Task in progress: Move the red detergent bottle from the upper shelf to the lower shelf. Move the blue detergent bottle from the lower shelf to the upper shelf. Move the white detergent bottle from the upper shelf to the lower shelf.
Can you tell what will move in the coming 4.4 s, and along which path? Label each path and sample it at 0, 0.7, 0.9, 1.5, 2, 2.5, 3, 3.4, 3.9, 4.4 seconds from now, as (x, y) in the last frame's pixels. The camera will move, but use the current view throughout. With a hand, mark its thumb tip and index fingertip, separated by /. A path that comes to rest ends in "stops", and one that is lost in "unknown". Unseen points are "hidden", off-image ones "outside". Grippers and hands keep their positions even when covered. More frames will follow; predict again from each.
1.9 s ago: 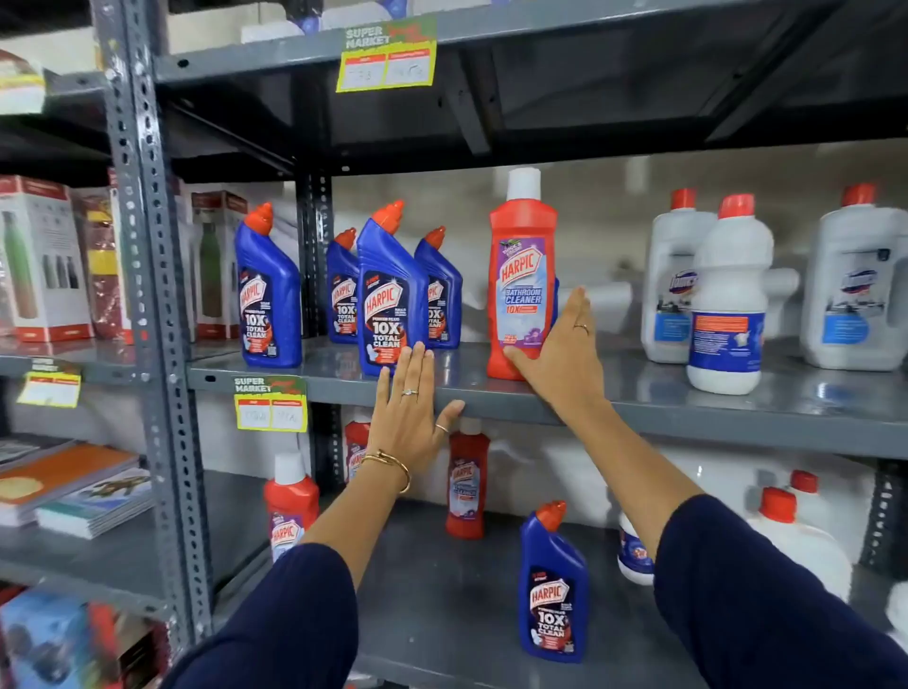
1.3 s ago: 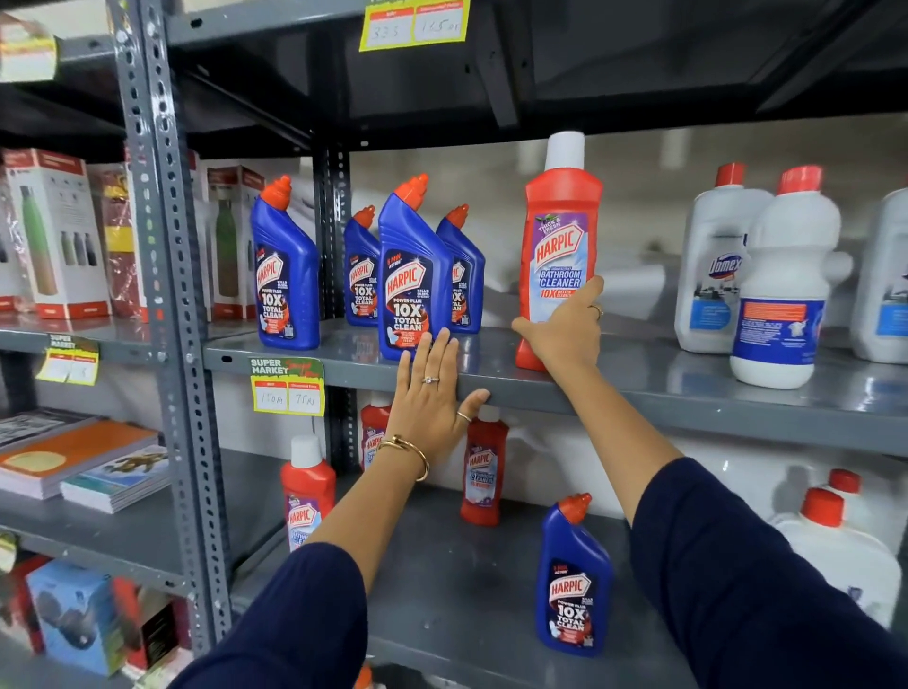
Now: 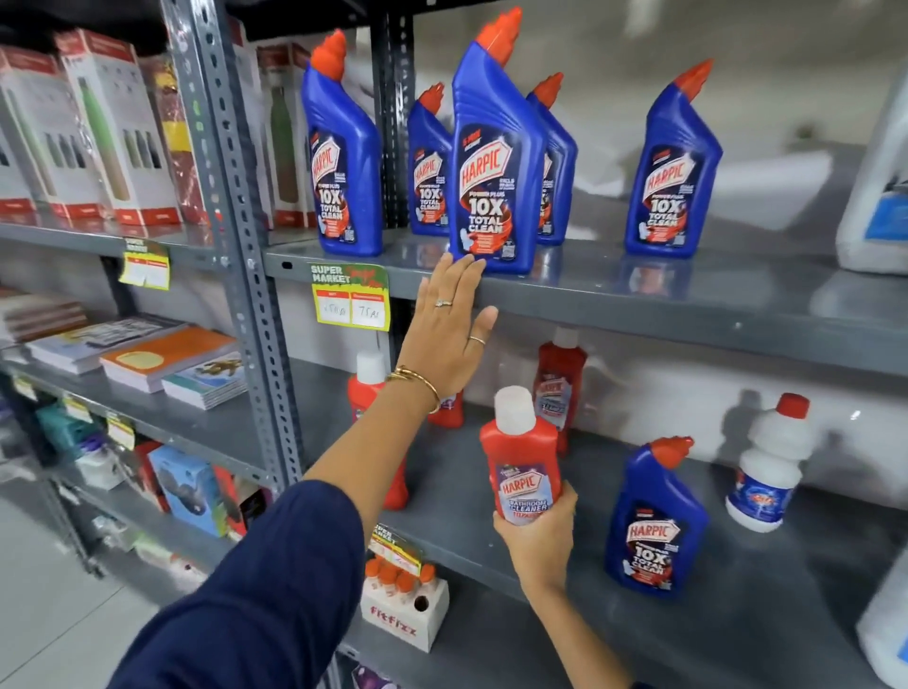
blue Harpic bottle with orange cap: (655, 523) (655, 523) (655, 523) (652, 514) (649, 510) (750, 418) (782, 116) (697, 163) (709, 165) (709, 165)
left hand: (492, 303)/(478, 260) (488, 303)/(477, 262) (489, 303)/(474, 265) (576, 298)/(537, 251) (642, 297)/(572, 256) (607, 303)/(571, 267) (615, 304)/(572, 270) (613, 295)/(569, 293) (630, 292)/(579, 284) (852, 344)/(780, 324)
right hand: (490, 516)/(546, 486) (488, 504)/(554, 481) (532, 493)/(572, 484) (616, 512)/(698, 492) (607, 512)/(692, 494) (667, 417)/(835, 372) (705, 128)/(904, 21) (639, 173)/(772, 99) (715, 178)/(842, 116) outside

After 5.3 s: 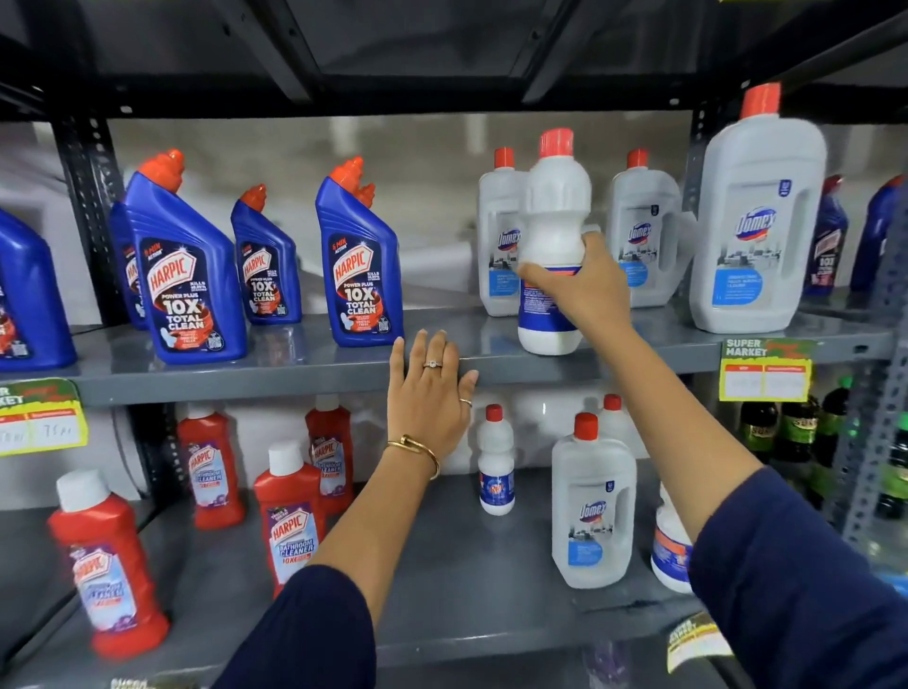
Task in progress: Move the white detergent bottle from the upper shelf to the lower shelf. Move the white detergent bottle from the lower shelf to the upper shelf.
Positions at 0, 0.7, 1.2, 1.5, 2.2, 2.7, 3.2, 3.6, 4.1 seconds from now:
white contoured bottle with red cap and blue label: (553, 247) (527, 509) (516, 513) stops
large white Domex bottle with red cap: (592, 506) (592, 506) (592, 506) (592, 506) (583, 493) (609, 529) (674, 354) (591, 215) (556, 232)
left hand: (471, 367)/(446, 352) (463, 371)/(445, 342) (467, 372)/(448, 346) (468, 371)/(448, 346) (468, 372)/(447, 348) (469, 372)/(447, 350) (471, 366)/(452, 331) (471, 368)/(450, 334) (470, 362)/(447, 363)
right hand: (520, 267)/(565, 249) (493, 526)/(534, 500) (489, 534)/(527, 515) (510, 525)/(539, 520) (550, 519)/(618, 492) (559, 551)/(628, 517) (579, 385)/(697, 328) (527, 240)/(626, 204) (515, 239)/(595, 196)

